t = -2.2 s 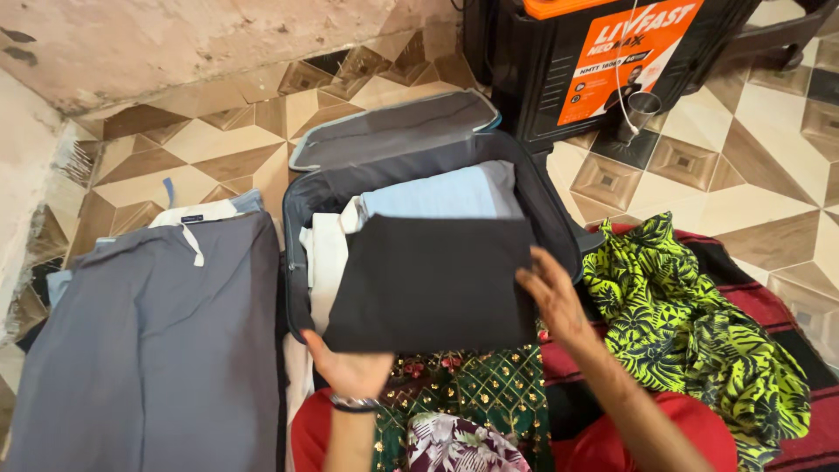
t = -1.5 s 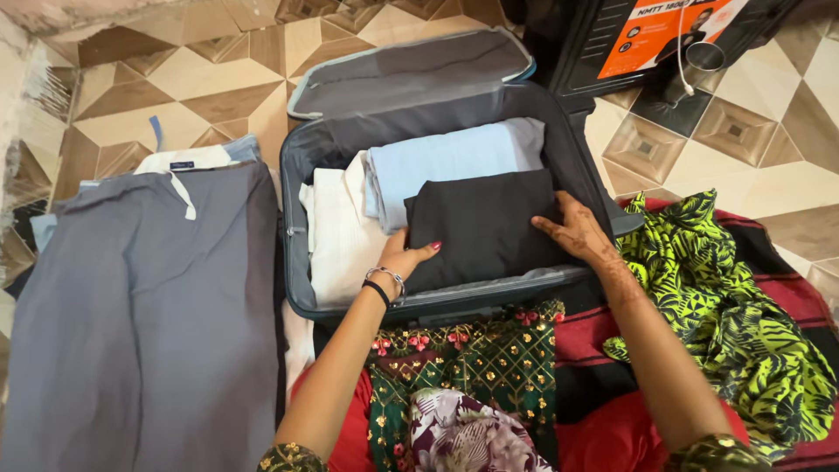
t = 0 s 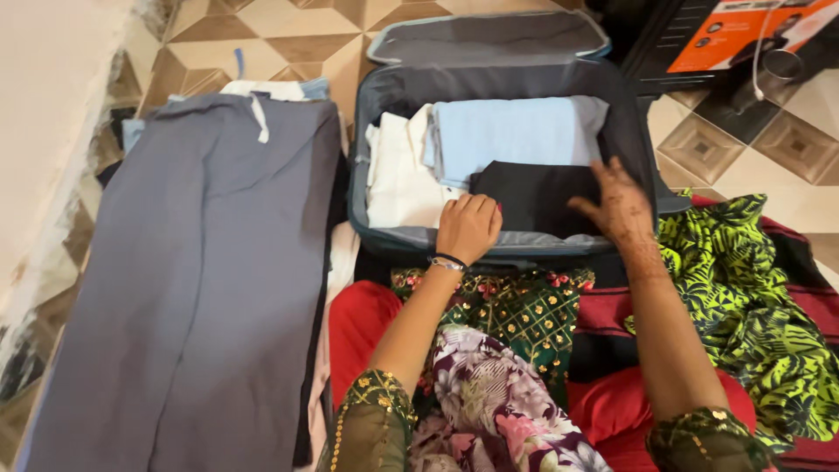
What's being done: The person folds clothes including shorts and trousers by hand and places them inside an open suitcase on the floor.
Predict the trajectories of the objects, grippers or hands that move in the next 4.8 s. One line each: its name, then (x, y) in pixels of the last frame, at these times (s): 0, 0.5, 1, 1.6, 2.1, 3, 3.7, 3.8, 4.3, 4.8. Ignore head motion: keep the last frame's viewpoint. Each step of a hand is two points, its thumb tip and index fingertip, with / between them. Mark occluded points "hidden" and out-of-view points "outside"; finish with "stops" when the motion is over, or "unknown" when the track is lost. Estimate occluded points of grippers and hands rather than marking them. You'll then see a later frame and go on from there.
grey drawstring trousers: (197, 288) (197, 288) (197, 288) (197, 288) (197, 288) (145, 393) (131, 389) (129, 387) (182, 328) (165, 336)
left hand: (497, 211)/(488, 213) (495, 282)/(491, 238) (287, 391)/(269, 389) outside outside outside outside outside outside outside
right hand: (573, 203)/(594, 162) (558, 270)/(588, 232) (535, 295)/(546, 269) (297, 438)/(269, 418) (301, 447)/(276, 427) (306, 441)/(284, 427) (306, 439)/(285, 423) (306, 439)/(285, 424) (304, 438)/(283, 423) (296, 463)/(302, 424)

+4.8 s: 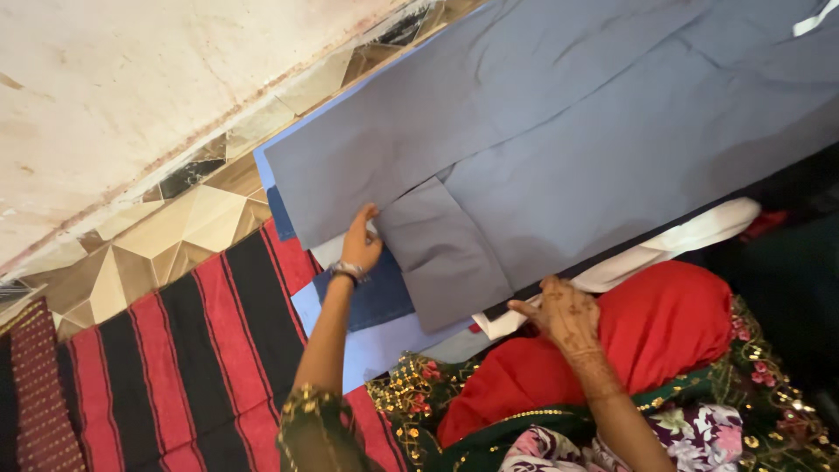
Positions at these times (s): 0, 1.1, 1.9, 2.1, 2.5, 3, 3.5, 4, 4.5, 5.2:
grey drawstring trousers: (570, 111) (574, 133) (588, 145) (586, 132) (583, 131) (574, 122) (571, 118) (578, 116) (588, 110) (585, 114)
left hand: (380, 237)/(375, 207) (389, 221)/(392, 211) (375, 231)/(374, 230) (371, 230)/(363, 213) (421, 276)/(409, 250) (333, 238)/(320, 239) (308, 223)/(302, 231) (326, 155)/(325, 153) (410, 142)/(387, 134) (365, 160)/(356, 157)
right hand: (514, 306)/(543, 289) (455, 343)/(456, 336) (455, 401)/(435, 362) (451, 407)/(433, 368) (474, 330)/(476, 306) (475, 332)/(479, 310) (476, 331)/(479, 310) (481, 333)/(475, 309) (479, 328)/(476, 306) (477, 326)/(477, 307)

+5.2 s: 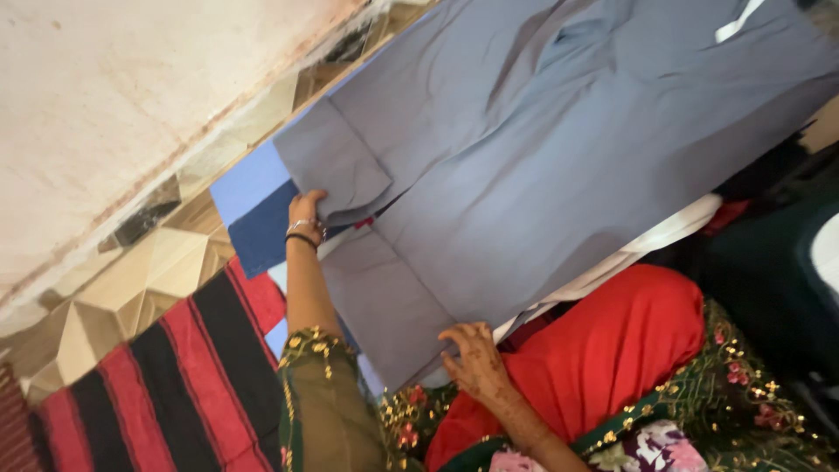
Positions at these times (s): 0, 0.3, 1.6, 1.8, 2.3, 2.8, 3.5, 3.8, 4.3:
grey drawstring trousers: (531, 131) (540, 130) (575, 138) (568, 137) (565, 145) (554, 145) (569, 148) (584, 131) (578, 116)
left hand: (322, 194)/(314, 191) (319, 182)/(304, 162) (350, 314)/(337, 320) (359, 313)/(351, 323) (358, 313)/(357, 319) (354, 311)/(355, 319) (398, 294)/(385, 272) (465, 245)/(430, 212) (432, 258)/(405, 243)
right hand: (446, 354)/(444, 335) (444, 358)/(442, 337) (443, 334)/(452, 309) (443, 328)/(452, 310) (451, 330)/(462, 329) (454, 330)/(462, 326) (450, 328)/(457, 305) (493, 321)/(512, 295) (499, 300)/(533, 268)

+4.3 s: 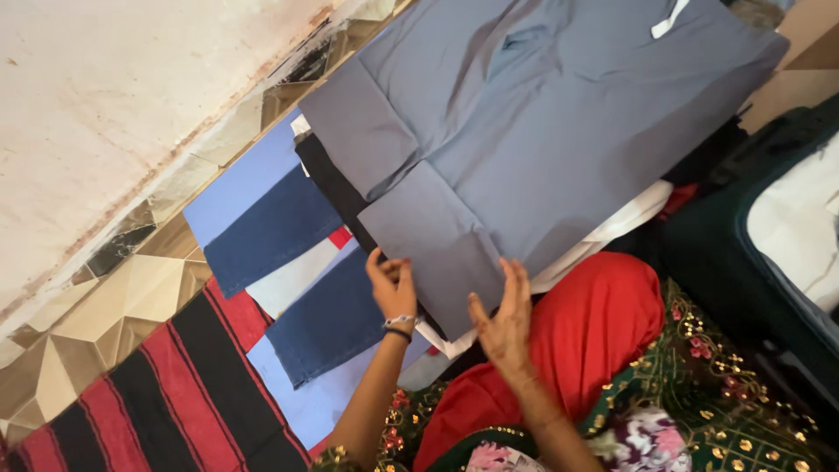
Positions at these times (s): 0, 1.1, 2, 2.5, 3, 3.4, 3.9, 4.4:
grey drawstring trousers: (531, 111) (529, 91) (542, 108) (542, 86) (546, 75) (542, 91) (548, 87) (556, 77)
left hand: (408, 260)/(380, 249) (413, 275)/(386, 263) (426, 251)/(418, 233) (510, 183)/(482, 168) (484, 183)/(465, 168) (349, 175)/(337, 179) (359, 123)/(335, 110) (437, 51)/(405, 32)
right hand: (474, 293)/(503, 260) (472, 211)/(479, 195) (483, 253)/(489, 240) (607, 215)/(590, 201) (547, 217)/(563, 196) (536, 229)/(557, 207) (535, 232)/(553, 211) (538, 225)/(553, 206)

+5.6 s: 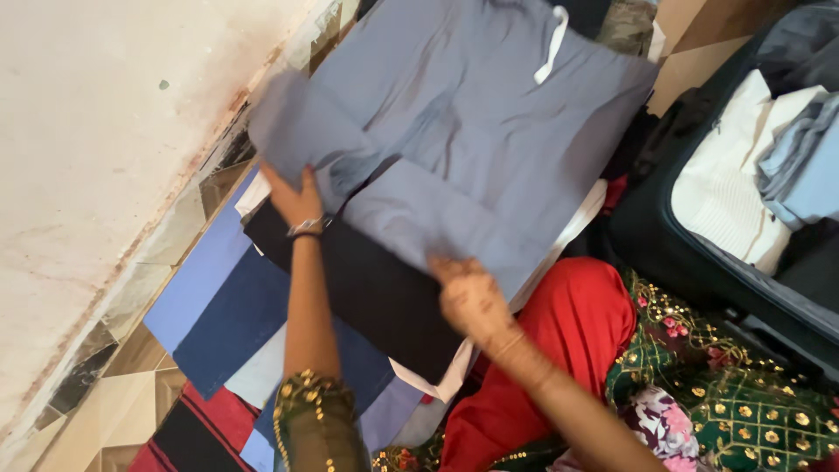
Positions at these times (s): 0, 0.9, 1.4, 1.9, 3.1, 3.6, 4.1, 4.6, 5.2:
grey drawstring trousers: (465, 138) (424, 189) (412, 189) (412, 189) (412, 189) (412, 189) (412, 189) (412, 189) (407, 175)
left hand: (308, 170)/(261, 161) (314, 272)/(284, 261) (469, 170)/(447, 139) (494, 185)/(472, 154) (496, 184)/(478, 155) (495, 177)/(477, 145) (497, 176)/(478, 145) (497, 173)/(477, 141) (515, 108)/(497, 72)
right hand: (453, 292)/(435, 263) (426, 389)/(405, 359) (426, 377)/(413, 350) (498, 217)/(496, 204) (471, 105)/(476, 111) (497, 79)/(515, 73) (516, 43)/(514, 31) (512, 117)/(514, 99) (518, 105)/(508, 88)

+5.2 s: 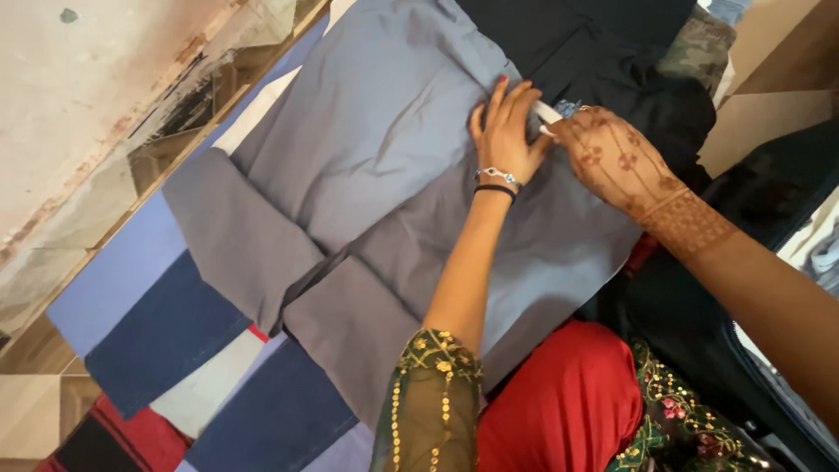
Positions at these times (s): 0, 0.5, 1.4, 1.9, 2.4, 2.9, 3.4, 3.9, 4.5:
grey drawstring trousers: (413, 203) (408, 212) (409, 214) (418, 216) (415, 212) (418, 228) (423, 232) (419, 225) (424, 229)
left hand: (548, 136)/(537, 90) (537, 130)/(524, 97) (538, 132)/(516, 98) (539, 116)/(529, 107) (516, 115)/(510, 88) (480, 139)/(476, 129) (491, 175)/(485, 180) (502, 154)/(491, 116) (484, 134)/(485, 132)
right hand: (563, 144)/(554, 121) (618, 104)/(607, 91) (622, 128)/(621, 114) (544, 172)/(557, 153) (555, 139)/(572, 141) (560, 159)/(563, 153) (560, 155)/(561, 151) (551, 165)/(555, 154) (543, 158)/(548, 146)

